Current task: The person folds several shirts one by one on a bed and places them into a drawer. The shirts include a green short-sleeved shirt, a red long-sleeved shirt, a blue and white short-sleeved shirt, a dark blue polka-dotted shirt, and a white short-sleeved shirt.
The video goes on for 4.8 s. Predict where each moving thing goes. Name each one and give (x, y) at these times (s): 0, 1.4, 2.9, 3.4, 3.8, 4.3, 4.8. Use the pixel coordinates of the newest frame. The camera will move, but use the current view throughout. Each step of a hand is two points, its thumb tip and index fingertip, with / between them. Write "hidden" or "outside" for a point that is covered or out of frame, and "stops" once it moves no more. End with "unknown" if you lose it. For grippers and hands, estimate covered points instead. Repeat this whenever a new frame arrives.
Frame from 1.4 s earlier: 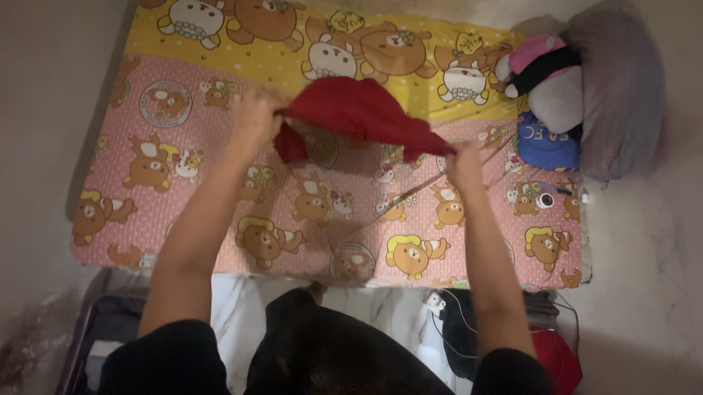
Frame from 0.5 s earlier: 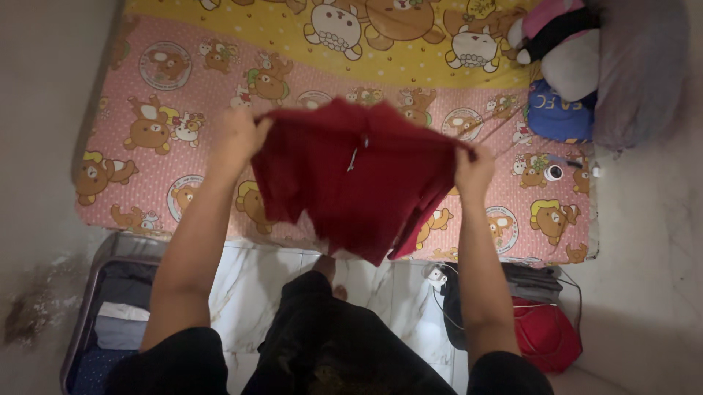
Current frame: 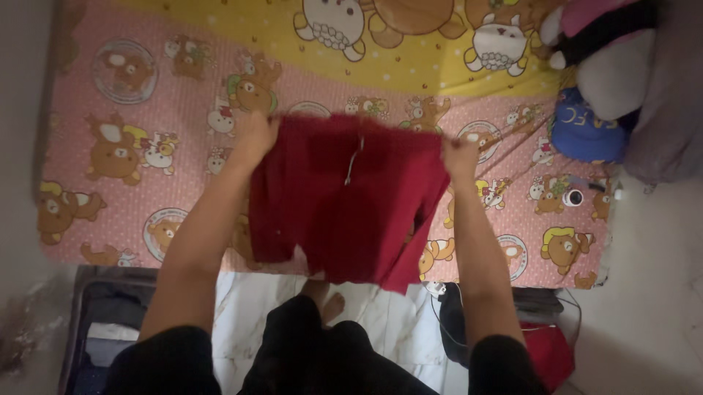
red long-sleeved shirt: (349, 197) (346, 148) (345, 150) (374, 142) (373, 148) (352, 134) (348, 143)
left hand: (278, 119)/(270, 114) (276, 213)/(264, 204) (408, 232)/(406, 231) (501, 76)/(487, 68) unknown
right hand: (444, 137)/(445, 150) (410, 238)/(415, 244) (597, 136)/(605, 126) (461, 159)/(481, 146) (430, 234)/(441, 219) (361, 171)/(380, 137) (408, 112)/(407, 83)

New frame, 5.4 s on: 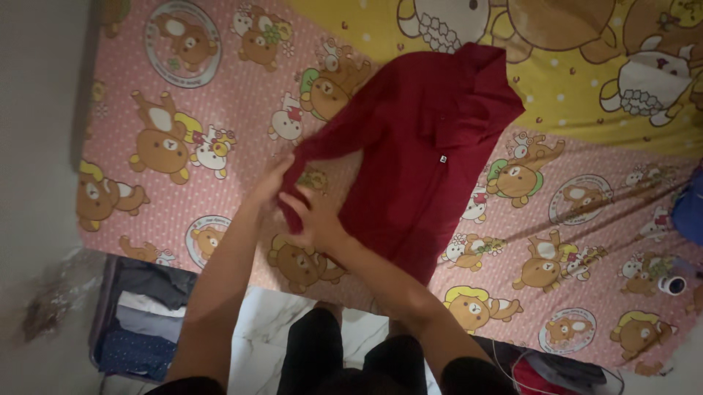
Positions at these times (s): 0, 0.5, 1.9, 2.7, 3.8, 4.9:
red long-sleeved shirt: (417, 159) (421, 177) (444, 187) (431, 177) (417, 217) (411, 219)
left hand: (290, 157)/(295, 156) (347, 214)/(330, 182) (379, 269)/(377, 263) (375, 183)/(377, 182) (389, 206)/(377, 194) (394, 224)/(382, 214)
right hand: (285, 238)/(285, 196) (590, 83)/(602, 74) (431, 290)/(430, 283) (463, 237)/(462, 230) (462, 255)/(459, 250) (425, 231)/(444, 227)

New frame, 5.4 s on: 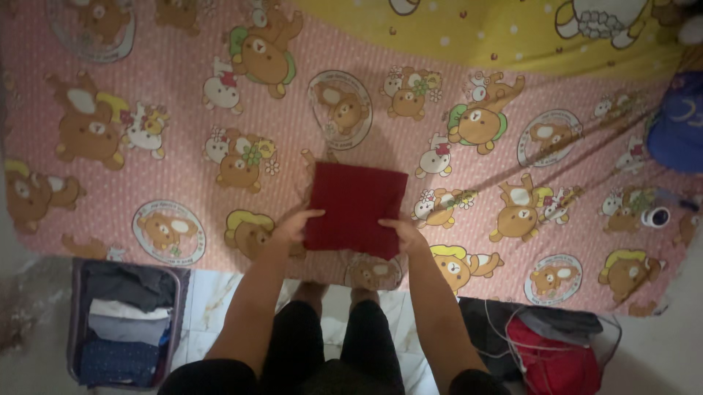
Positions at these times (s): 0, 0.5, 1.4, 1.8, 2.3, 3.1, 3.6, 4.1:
red long-sleeved shirt: (355, 208) (330, 222) outside outside outside outside outside outside
left hand: (323, 212)/(328, 198) (275, 247)/(277, 202) outside outside outside outside outside outside
right hand: (380, 223)/(380, 209) (375, 230)/(367, 215) outside/(3, 330) outside outside outside outside outside

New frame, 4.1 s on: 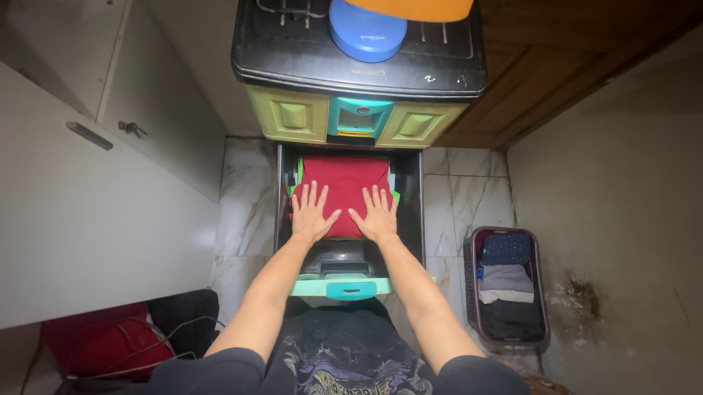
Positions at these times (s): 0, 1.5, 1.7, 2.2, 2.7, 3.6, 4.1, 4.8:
blue and white short-sleeved shirt: (506, 278) (506, 278) (506, 278) (506, 278) (506, 278) (509, 277) (541, 302) (623, 375)
left hand: (339, 213)/(324, 185) (546, 371)/(560, 353) (561, 366)/(569, 348) (539, 324)/(536, 318) (482, 290)/(481, 290) (502, 274)/(487, 264) (553, 283)/(542, 265) outside
right hand: (350, 213)/(366, 188) outside (554, 378)/(574, 372) (533, 326)/(535, 319) (484, 285)/(484, 289) (516, 290)/(509, 280) (545, 323)/(566, 334) (620, 382)/(609, 371)

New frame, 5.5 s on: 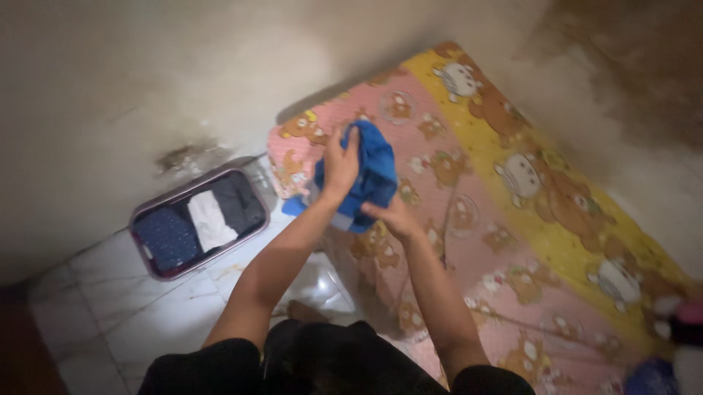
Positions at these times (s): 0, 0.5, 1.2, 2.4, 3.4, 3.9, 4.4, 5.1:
blue and white short-sleeved shirt: (360, 178) (433, 191) (518, 200) (547, 199) (475, 273) (508, 233) (498, 240) (510, 265)
left hand: (354, 130)/(354, 125) (419, 122)/(409, 100) (474, 111)/(496, 98) (517, 129)/(517, 124) (458, 188)/(455, 184) (482, 167)/(482, 148) (403, 259)/(399, 250) (454, 276)/(462, 253)
right hand: (366, 207)/(366, 186) (486, 227)/(497, 186) (633, 239)/(644, 242) (675, 294)/(672, 288) (574, 323)/(579, 324) (599, 276)/(627, 281) (480, 348)/(489, 353) (540, 379)/(544, 386)

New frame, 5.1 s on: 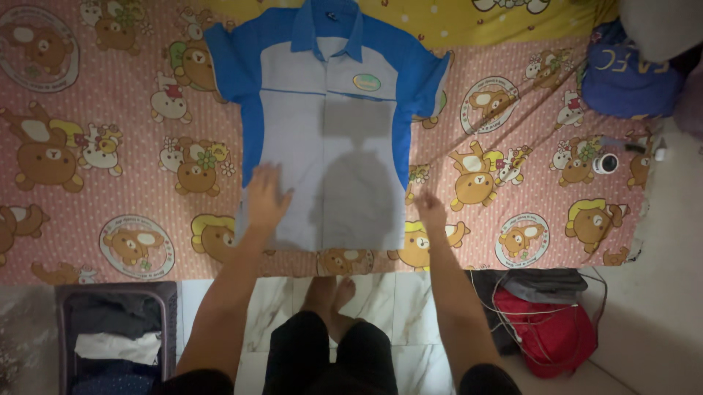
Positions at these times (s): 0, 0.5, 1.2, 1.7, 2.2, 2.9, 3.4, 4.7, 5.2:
blue and white short-sleeved shirt: (326, 132) (339, 131) (318, 124) (310, 128) (301, 138) (321, 146) (343, 136) (326, 164) (354, 144)
left hand: (292, 190)/(276, 164) (323, 160)/(302, 121) (321, 160)/(300, 124) (314, 162)/(291, 124) (287, 139)/(275, 128) (258, 104)/(263, 108) (354, 136)/(350, 104) (298, 267)/(293, 256) (296, 160)/(305, 157)
right hand: (416, 195)/(421, 193) (442, 112)/(434, 117) (360, 79)/(363, 66) (368, 169)/(375, 157) (332, 250)/(330, 240) (410, 161)/(421, 141) (409, 167)/(418, 144) (364, 272)/(364, 261) (415, 163)/(402, 163)

